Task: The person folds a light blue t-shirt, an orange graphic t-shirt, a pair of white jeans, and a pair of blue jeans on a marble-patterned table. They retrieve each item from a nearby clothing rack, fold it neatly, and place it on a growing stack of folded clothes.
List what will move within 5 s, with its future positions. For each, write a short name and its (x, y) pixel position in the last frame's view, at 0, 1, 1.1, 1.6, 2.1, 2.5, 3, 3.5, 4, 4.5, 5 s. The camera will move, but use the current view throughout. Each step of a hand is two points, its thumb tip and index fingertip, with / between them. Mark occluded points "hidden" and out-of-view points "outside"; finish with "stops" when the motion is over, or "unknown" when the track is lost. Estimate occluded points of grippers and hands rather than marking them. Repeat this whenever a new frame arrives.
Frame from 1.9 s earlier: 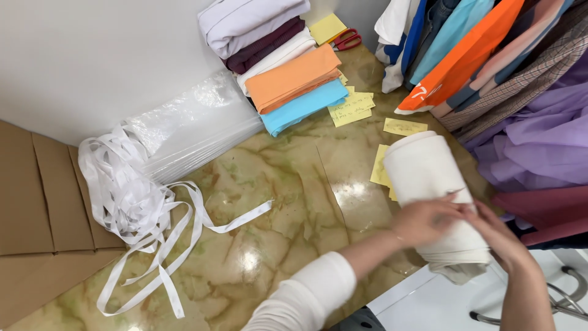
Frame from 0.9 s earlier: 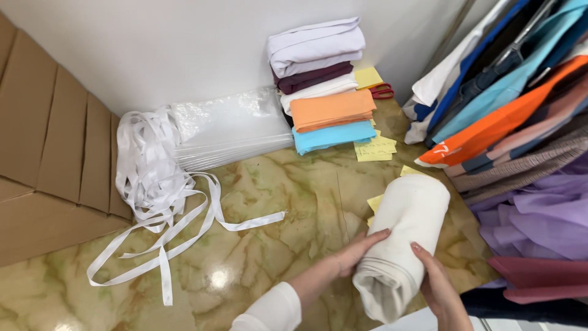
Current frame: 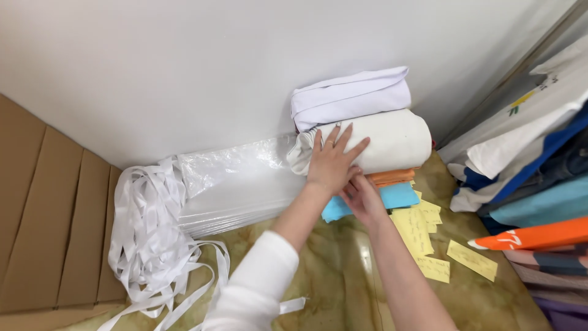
left hand: (364, 173)/(368, 139) outside outside outside outside outside outside unknown
right hand: (352, 166)/(348, 165) outside outside outside outside unknown

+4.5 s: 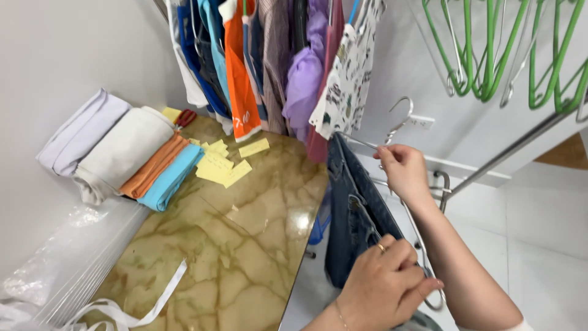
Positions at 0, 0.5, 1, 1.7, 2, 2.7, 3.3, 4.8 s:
blue jeans: (356, 216) (351, 217) (351, 217) (324, 219) (321, 234) (319, 273) (303, 284) (271, 201)
silver metal hanger: (397, 184) (391, 202) (343, 203) (309, 242) (302, 241) (288, 301) (271, 299) (194, 249)
left hand: (440, 280)/(413, 280) (414, 278)/(391, 272) (351, 237)/(351, 227) (288, 299)/(294, 296) (278, 308)/(278, 313) (279, 300)/(277, 325) (251, 285)/(262, 309) (136, 195)/(147, 212)
right hand: (381, 147)/(374, 159) (374, 155)/(372, 166) (341, 182)/(337, 179) (333, 160)/(329, 145) (328, 158)/(325, 131) (322, 211)/(320, 198) (315, 196)/(309, 180) (290, 330)/(268, 308)

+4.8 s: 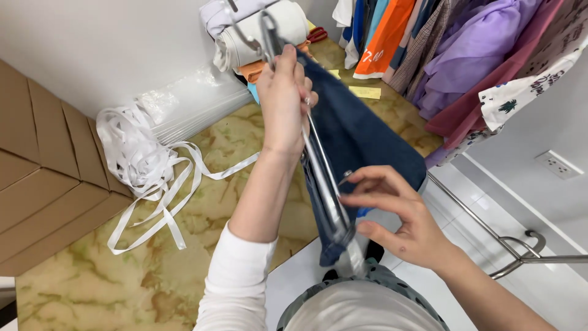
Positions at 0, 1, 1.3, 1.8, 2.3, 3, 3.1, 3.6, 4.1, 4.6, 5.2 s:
blue jeans: (354, 147) (332, 170) (335, 171) (341, 162) (335, 159) (340, 143) (340, 140) (332, 138) (324, 148) (336, 174) (333, 181)
silver metal hanger: (305, 124) (309, 143) (319, 169) (326, 156) (329, 153) (327, 143) (326, 142) (322, 116) (332, 124) (331, 162) (373, 169)
left hand: (292, 49)/(291, 69) (303, 94)/(310, 108) (309, 123)/(317, 136) (317, 114)/(321, 128) (317, 108)/(331, 121) (315, 106)/(323, 108) (313, 107)/(319, 105) (300, 85)/(308, 88) (328, 107)/(323, 122) (272, 142)/(255, 125) (287, 141)/(288, 122)
right hand: (355, 226)/(343, 201) (338, 232)/(339, 214) (342, 240)/(349, 228) (354, 220)/(356, 212) (355, 211)/(357, 202) (351, 187)/(359, 186) (352, 183)/(361, 182) (374, 166)/(376, 167) (374, 147)/(382, 165) (387, 201)/(396, 226) (423, 226)/(416, 244)

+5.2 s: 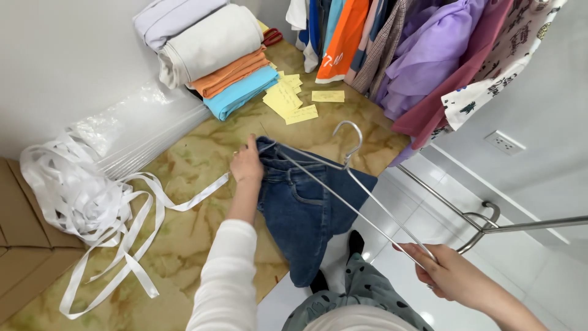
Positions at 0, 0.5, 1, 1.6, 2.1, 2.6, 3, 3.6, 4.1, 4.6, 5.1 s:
blue jeans: (308, 200) (303, 203) (300, 205) (302, 202) (272, 199) (285, 193) (285, 193) (285, 193) (285, 193) (285, 193) (252, 222)
silver metal hanger: (347, 188) (280, 210) (286, 198) (279, 206) (401, 184) (404, 172) (507, 229) outside outside hidden hidden
left hand: (253, 160)/(252, 139) (228, 153)/(228, 161) (227, 151)/(226, 156) (234, 157)/(225, 160) (165, 138)/(153, 143) (333, 143)/(330, 132) (472, 199)/(479, 190) (548, 121)/(570, 102) (495, 99)/(503, 92) (265, 228)/(263, 221) (243, 299)/(242, 290)
right hand: (404, 244)/(399, 262) (327, 268)/(324, 245) (363, 267)/(339, 242) (340, 288)/(328, 280) (425, 251)/(412, 251) (432, 239)/(418, 218) (531, 317)/(513, 286) outside outside (382, 194)/(382, 176) (255, 178)/(259, 175)

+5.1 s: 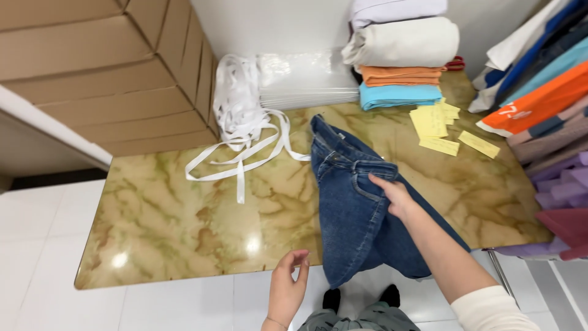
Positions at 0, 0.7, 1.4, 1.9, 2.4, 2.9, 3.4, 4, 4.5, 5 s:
blue jeans: (372, 207) outside outside outside outside (289, 198) (340, 191) (338, 182) (336, 180) (342, 176)
left hand: (306, 261)/(309, 254) (394, 249)/(384, 202) outside outside (450, 273)/(408, 249) (238, 111)/(210, 115) (188, 215)/(192, 217) (239, 223)/(236, 242) (238, 226)/(231, 241) (338, 164)/(341, 156)
right hand: (370, 177)/(372, 177) outside outside outside (460, 276)/(473, 231) (388, 227)/(388, 218) (428, 241)/(421, 226) (458, 206)/(470, 217) (449, 201)/(463, 208) (432, 176)/(430, 167)

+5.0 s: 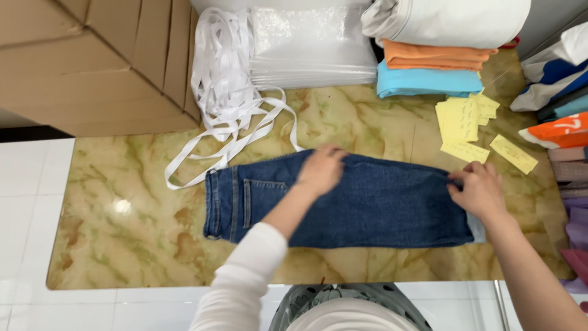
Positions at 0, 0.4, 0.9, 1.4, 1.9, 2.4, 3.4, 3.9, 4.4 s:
blue jeans: (345, 200) (348, 203) (340, 196) (353, 192) (353, 193) (355, 193) (365, 190) (364, 196) (372, 188)
left hand: (341, 164)/(345, 154) (379, 165)/(353, 170) (310, 149)/(306, 140) (222, 207)/(215, 216) (250, 210)/(245, 209) (282, 209)/(278, 207) (282, 208)/(256, 210) (285, 211)/(269, 202) (318, 209)/(308, 208)
right hand: (450, 184)/(448, 172) (473, 189)/(471, 185) (445, 165)/(449, 159) (298, 207)/(291, 194) (252, 177)/(248, 189) (254, 195)/(243, 187) (264, 189)/(262, 180) (275, 162)/(285, 173) (282, 172)/(307, 156)

